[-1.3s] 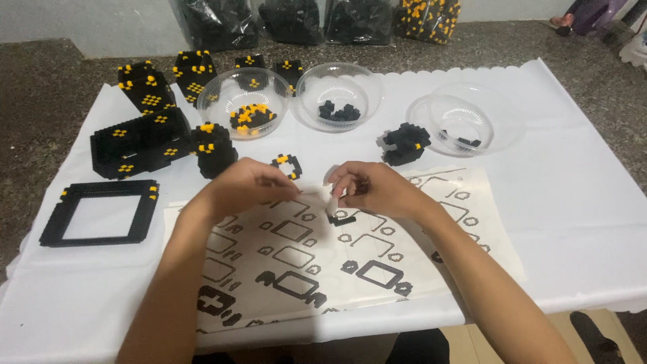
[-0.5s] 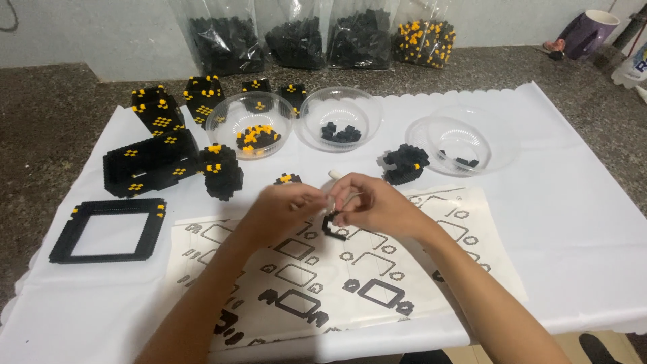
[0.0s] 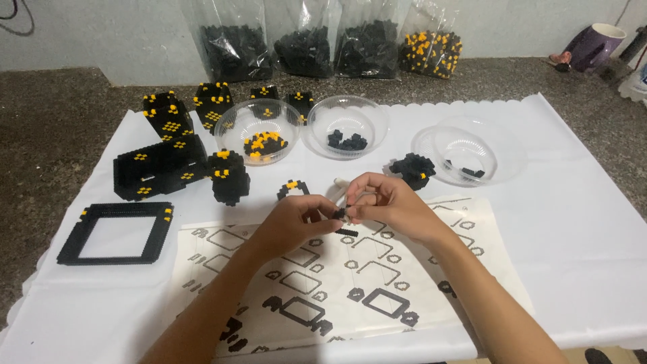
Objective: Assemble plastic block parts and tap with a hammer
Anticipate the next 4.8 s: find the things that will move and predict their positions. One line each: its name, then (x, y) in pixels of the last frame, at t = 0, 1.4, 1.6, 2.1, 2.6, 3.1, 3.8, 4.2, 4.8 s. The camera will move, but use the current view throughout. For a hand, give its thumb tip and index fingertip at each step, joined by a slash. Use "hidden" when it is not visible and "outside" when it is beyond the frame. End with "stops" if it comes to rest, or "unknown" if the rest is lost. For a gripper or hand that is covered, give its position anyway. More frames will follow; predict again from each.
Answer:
small white plastic hammer: (333, 190) (346, 192) (348, 192) (351, 191) (351, 190) (340, 192) stops
C-shaped black block assembly: (342, 222) (349, 230) (348, 228) (355, 228) (352, 231) (339, 224) (340, 217) (337, 213) (336, 213)
small black block piece: hidden hidden hidden (467, 176) (472, 151) (359, 186) (350, 197) (345, 199) (345, 200)
left hand: (339, 226)/(340, 217) (335, 229)/(356, 217) (333, 225)/(357, 215) (344, 223)/(357, 212) (345, 225)/(354, 210) (341, 225)/(347, 211) (339, 215)/(342, 196) (341, 208)/(339, 189) (341, 207)/(336, 187)
right hand: (353, 215)/(344, 200) (475, 169)/(459, 163) (469, 170)/(458, 159) (479, 166)/(466, 161) (476, 157)/(466, 154) (367, 197)/(354, 179) (360, 202)/(350, 193) (354, 207)/(348, 190) (353, 213)/(348, 186)

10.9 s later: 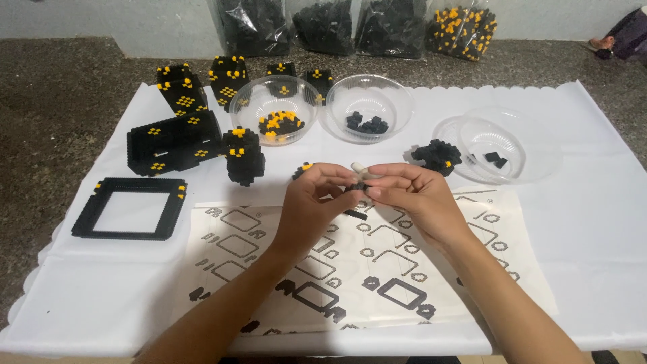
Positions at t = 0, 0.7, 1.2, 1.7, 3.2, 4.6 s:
small white plastic hammer: (357, 170) (356, 170) (356, 170) (356, 171) (355, 181) (350, 195)
C-shaped black block assembly: (355, 201) (355, 200) (355, 201) (355, 201) (359, 216) (362, 224)
small black block piece: (361, 186) (361, 185) (361, 186) (361, 186) (368, 203) (373, 212)
left hand: (361, 196)/(353, 178) (358, 197)/(348, 174) (359, 196)/(349, 174) (360, 197)/(349, 173) (354, 194)/(351, 182) (333, 192)/(335, 191)
right hand: (372, 194)/(370, 172) (370, 193)/(369, 172) (372, 194)/(371, 173) (371, 195)/(371, 173) (376, 209)/(369, 187) (380, 221)/(373, 191)

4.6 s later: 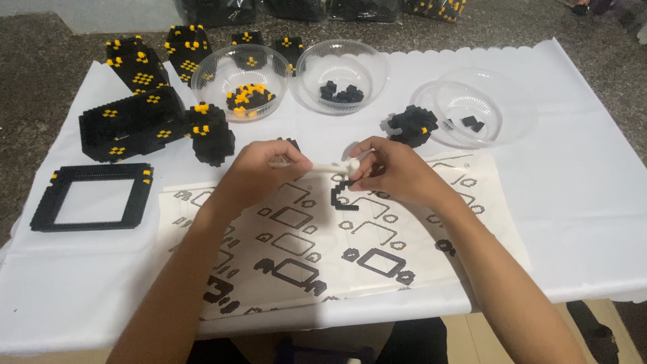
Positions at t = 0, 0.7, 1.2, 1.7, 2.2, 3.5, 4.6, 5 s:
small white plastic hammer: (323, 167) (324, 173) (327, 170) (326, 171) (325, 174) (323, 192) (335, 175) (330, 157)
C-shaped black block assembly: (339, 196) (339, 196) (338, 196) (338, 196) (338, 196) (341, 198) (331, 182) (312, 152)
small black block piece: (349, 183) (349, 184) (348, 184) hidden hidden (349, 184) (342, 166) (322, 135)
left hand: (305, 165)/(308, 164) (304, 170)/(308, 169) (305, 169)/(312, 168) (307, 170)/(308, 170) (306, 169)/(307, 171) (300, 188)/(300, 185) (325, 178)/(331, 163) (307, 151)/(304, 130)
right hand: (356, 191)/(348, 162) (357, 191)/(348, 164) (359, 191)/(350, 164) (357, 191)/(349, 167) (358, 191)/(348, 166) (362, 189)/(347, 171) (355, 174)/(348, 145) (369, 142)/(369, 129)

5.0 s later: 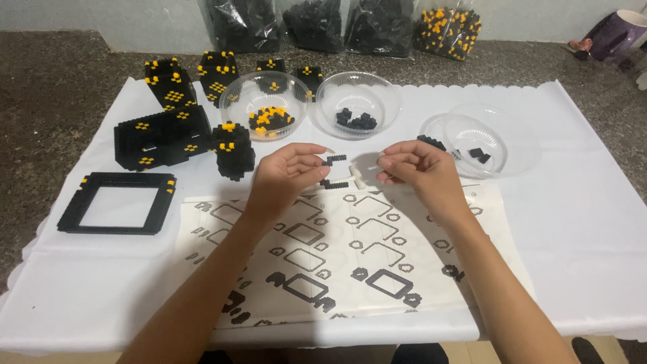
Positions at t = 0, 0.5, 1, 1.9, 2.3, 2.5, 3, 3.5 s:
C-shaped black block assembly: (329, 173) (330, 177) (331, 184) (336, 203) (343, 230) stops
small black block piece: (339, 158) (341, 162) (340, 170) (347, 192) (350, 215) stops
left hand: (326, 172)/(323, 152) (329, 175)/(327, 155) (330, 180)/(334, 161) (338, 199)/(348, 183) (348, 221)/(354, 211) (347, 197)/(350, 190) (345, 184)/(346, 179) (345, 183)/(347, 178)
right hand: (383, 168)/(384, 155) (382, 166)/(378, 157) (391, 156)/(390, 150) (377, 167)/(376, 160) (378, 162)/(374, 153) (378, 113)/(375, 108) (361, 119)/(353, 114) (371, 117)/(360, 116)

